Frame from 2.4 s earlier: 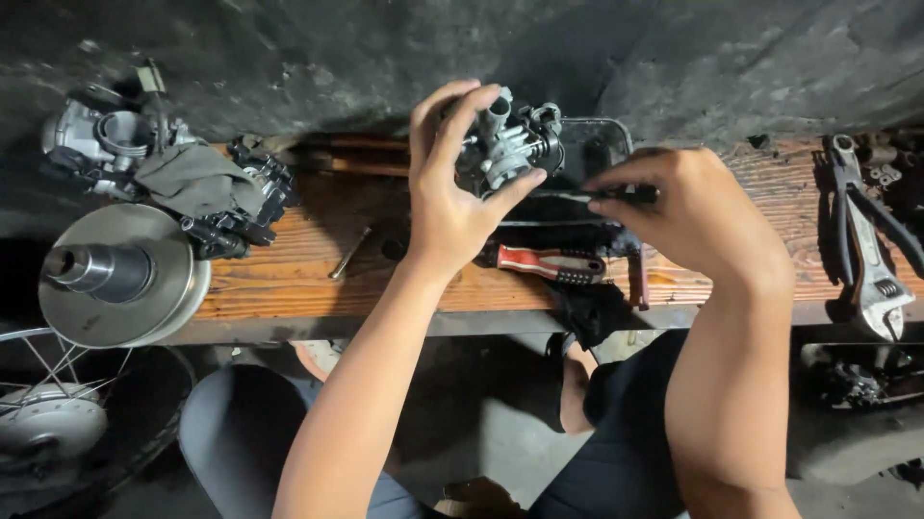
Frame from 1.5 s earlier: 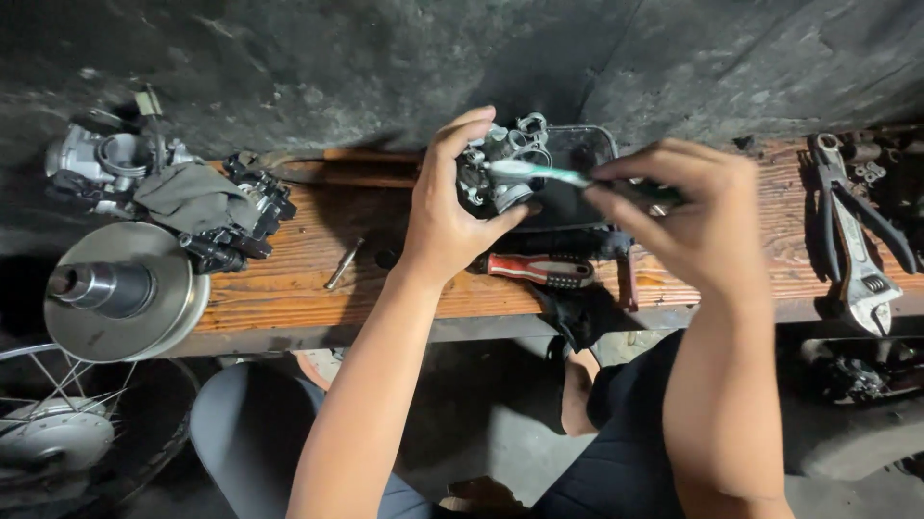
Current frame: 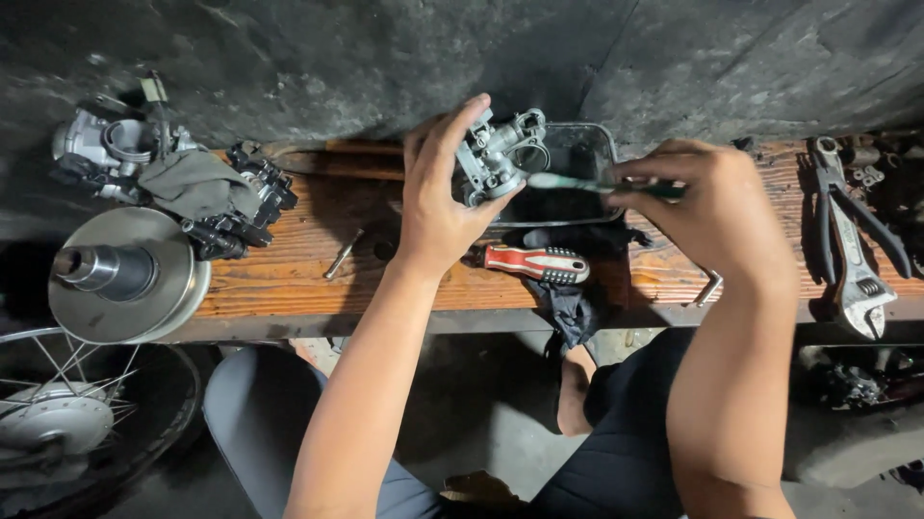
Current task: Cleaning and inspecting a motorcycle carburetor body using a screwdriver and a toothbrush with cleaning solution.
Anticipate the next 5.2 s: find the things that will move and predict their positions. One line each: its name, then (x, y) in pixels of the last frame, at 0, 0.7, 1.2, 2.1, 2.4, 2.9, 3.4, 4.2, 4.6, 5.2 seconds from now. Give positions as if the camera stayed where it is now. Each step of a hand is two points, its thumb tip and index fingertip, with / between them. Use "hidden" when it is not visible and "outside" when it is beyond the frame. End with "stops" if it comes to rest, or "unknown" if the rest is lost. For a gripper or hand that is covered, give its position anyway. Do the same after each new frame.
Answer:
green and white toothbrush: (603, 186) (579, 168) (604, 155) (601, 185) (582, 201) (602, 169) (540, 177) (574, 171) (571, 181) (616, 170)
left hand: (526, 182)/(481, 108) (527, 185)/(490, 115) (531, 191)/(483, 116) (523, 180)/(478, 114) (526, 182)/(488, 115) (522, 179)/(455, 100) (509, 183)/(445, 97) (526, 193)/(493, 117) (522, 190)/(487, 114) (526, 189)/(472, 113)
right hand: (609, 196)/(614, 171) (591, 177)/(586, 156) (609, 165)/(613, 146) (611, 192)/(614, 176) (590, 205)/(597, 193) (615, 177)/(612, 166) (557, 191)/(563, 187) (604, 170)/(591, 159) (605, 181)/(585, 171) (645, 170)/(633, 162)

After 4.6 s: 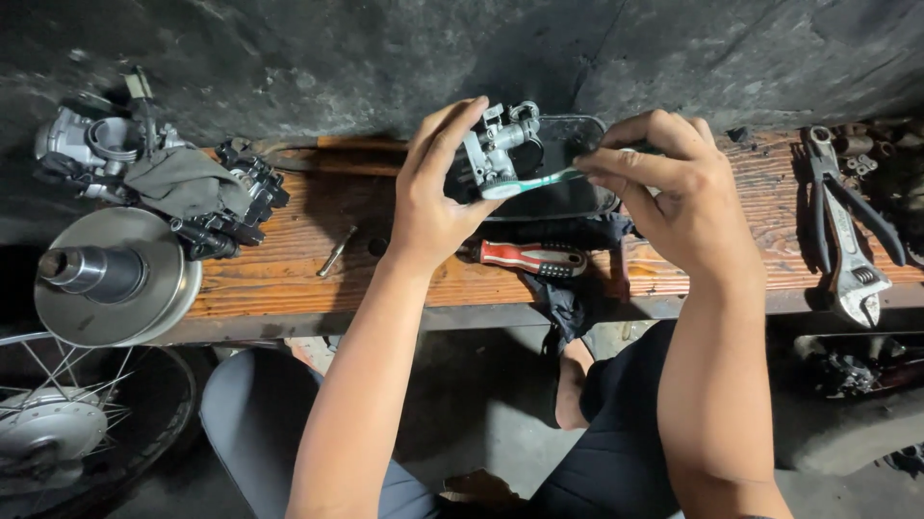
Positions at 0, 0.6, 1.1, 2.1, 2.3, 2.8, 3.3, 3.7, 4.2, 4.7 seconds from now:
green and white toothbrush: (566, 173) (611, 162) (599, 176) (580, 167) (571, 154) (609, 157) (612, 162) (538, 181) (499, 201) (521, 190)
left hand: (517, 184)/(480, 105) (521, 182)/(465, 105) (525, 190)/(465, 117) (522, 189)/(458, 115) (525, 189)/(453, 116) (523, 179)/(446, 106) (525, 188)/(468, 111) (515, 182)/(460, 125) stops
right hand: (600, 172)/(580, 163) (641, 160)/(628, 153) (618, 183)/(605, 167) (597, 168)/(581, 154) (582, 160)/(576, 146) (629, 161)/(623, 155) (641, 173)/(626, 157) (550, 216)/(552, 194) (503, 242)/(517, 229) (523, 228)/(539, 209)

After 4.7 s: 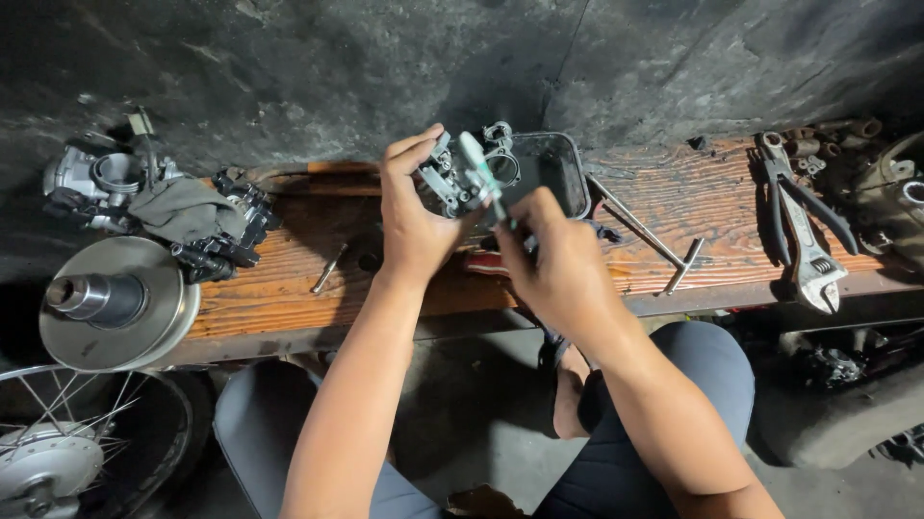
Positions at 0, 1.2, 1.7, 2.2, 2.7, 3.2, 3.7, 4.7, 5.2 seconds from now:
silver carburetor body: (462, 170) (471, 168) (476, 167) (481, 176) (475, 171) (471, 169) (477, 174) (454, 150) (458, 158)
green and white toothbrush: (497, 202) (525, 151) (553, 126) (530, 150) (538, 149) (541, 152) (534, 160) (551, 197) (547, 151)
left hand: (486, 190)/(437, 146) (496, 199)/(451, 136) (503, 208)/(452, 126) (508, 217)/(457, 129) (495, 210)/(441, 122) (489, 208)/(435, 122) (505, 217)/(452, 129) (457, 184)/(414, 104) (469, 183)/(437, 133)
right hand: (501, 236)/(514, 219) (541, 161)/(534, 149) (574, 139)/(565, 124) (538, 158)/(531, 144) (561, 164)/(551, 149) (565, 168)/(562, 155) (539, 171)/(532, 157) (564, 204)/(558, 190) (557, 173)/(545, 168)

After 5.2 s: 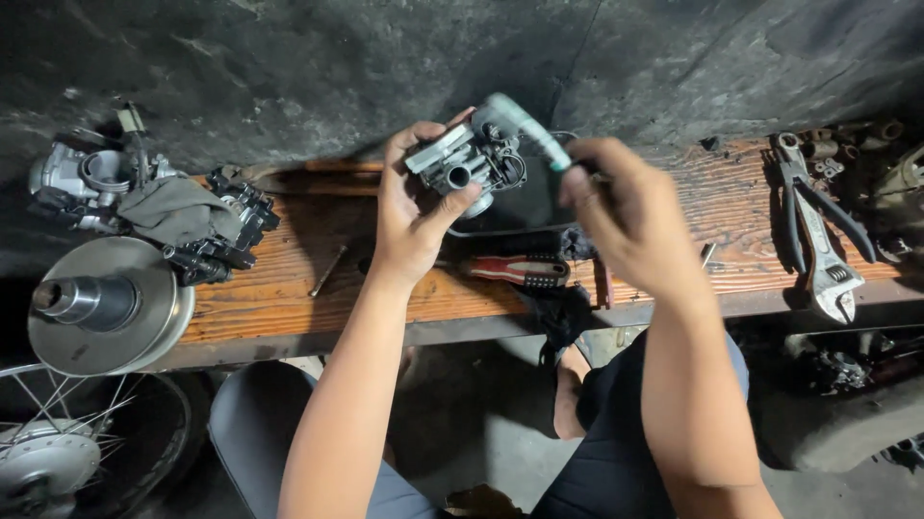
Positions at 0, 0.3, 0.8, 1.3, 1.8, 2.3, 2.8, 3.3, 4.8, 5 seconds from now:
silver carburetor body: (463, 161) (467, 161) (474, 168) (480, 169) (479, 167) (486, 171) (497, 171) (497, 174) (468, 165) (469, 165)
green and white toothbrush: (557, 156) (529, 154) (541, 175) (541, 174) (557, 168) (563, 202) (560, 214) (560, 210) (545, 169) (538, 170)
left hand: (475, 188)/(443, 135) (479, 186)/(428, 113) (463, 179)/(453, 123) (475, 183)/(463, 127) (472, 182)/(459, 127) (443, 175)/(488, 146) (452, 172)/(503, 157) (468, 171)/(507, 161) (489, 188)/(450, 127) (485, 185)/(439, 128)
right hand: (567, 179)/(555, 173) (549, 182)/(546, 167) (559, 191)/(542, 178) (546, 195)/(542, 180) (567, 187)/(562, 173) (576, 213)/(569, 193) (565, 222)/(565, 201) (563, 215)/(563, 203) (566, 180)/(555, 163) (557, 183)/(547, 167)

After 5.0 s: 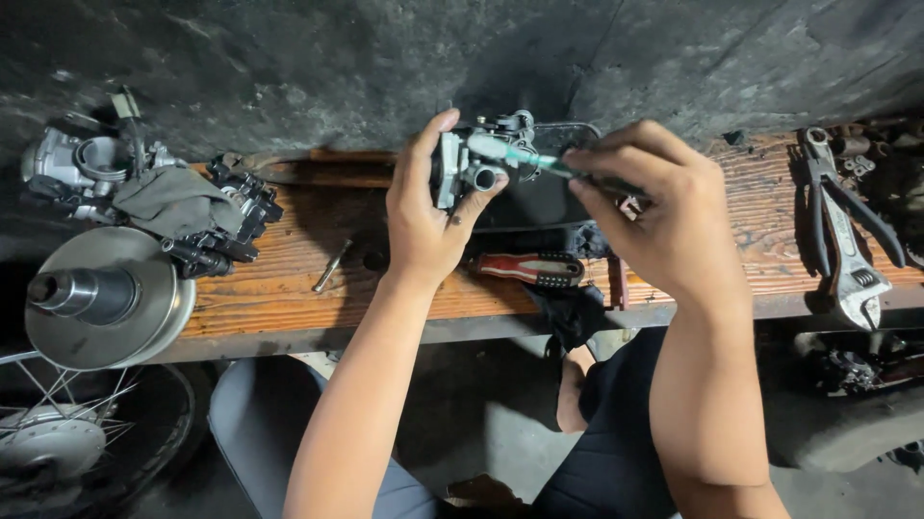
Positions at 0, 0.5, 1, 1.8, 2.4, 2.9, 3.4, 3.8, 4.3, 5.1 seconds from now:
green and white toothbrush: (556, 166) (571, 178) (585, 179) (600, 174) (576, 176) (570, 194) (631, 183) (578, 204) (620, 150) (611, 159)
left hand: (498, 179)/(451, 118) (503, 183)/(456, 125) (509, 185)/(468, 131) (500, 177)/(451, 130) (498, 178)/(451, 135) (499, 187)/(470, 152) (498, 178)/(448, 147) (505, 201)/(449, 140) (487, 180)/(421, 103) (501, 196)/(434, 125)
right hand: (576, 180)/(565, 163) (587, 190)/(576, 175) (598, 191)/(590, 174) (610, 180)/(603, 167) (588, 188)/(583, 176) (584, 210)/(574, 196) (645, 193)/(640, 179) (594, 209)/(587, 203) (634, 163)/(634, 149) (631, 165)/(627, 159)

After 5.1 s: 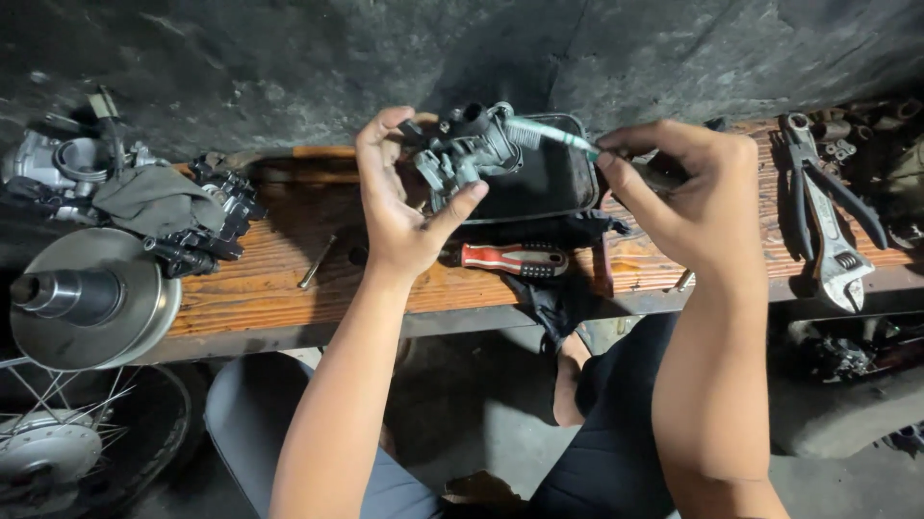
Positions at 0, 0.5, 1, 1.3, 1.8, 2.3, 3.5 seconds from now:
green and white toothbrush: (586, 147) (579, 170) (636, 145) (573, 181) (589, 170) (563, 196) (563, 184)
left hand: (477, 186)/(408, 117) (469, 186)/(425, 106) (418, 155)/(402, 98) (421, 159)/(426, 113) (439, 160)/(446, 126) (462, 179)/(434, 110) (446, 161)/(430, 123)
right hand: (605, 152)/(602, 146) (586, 160)/(583, 173) (635, 152)/(644, 139) (581, 192)/(573, 180) (600, 181)/(597, 170) (579, 200)/(569, 192) (578, 195)/(566, 174)

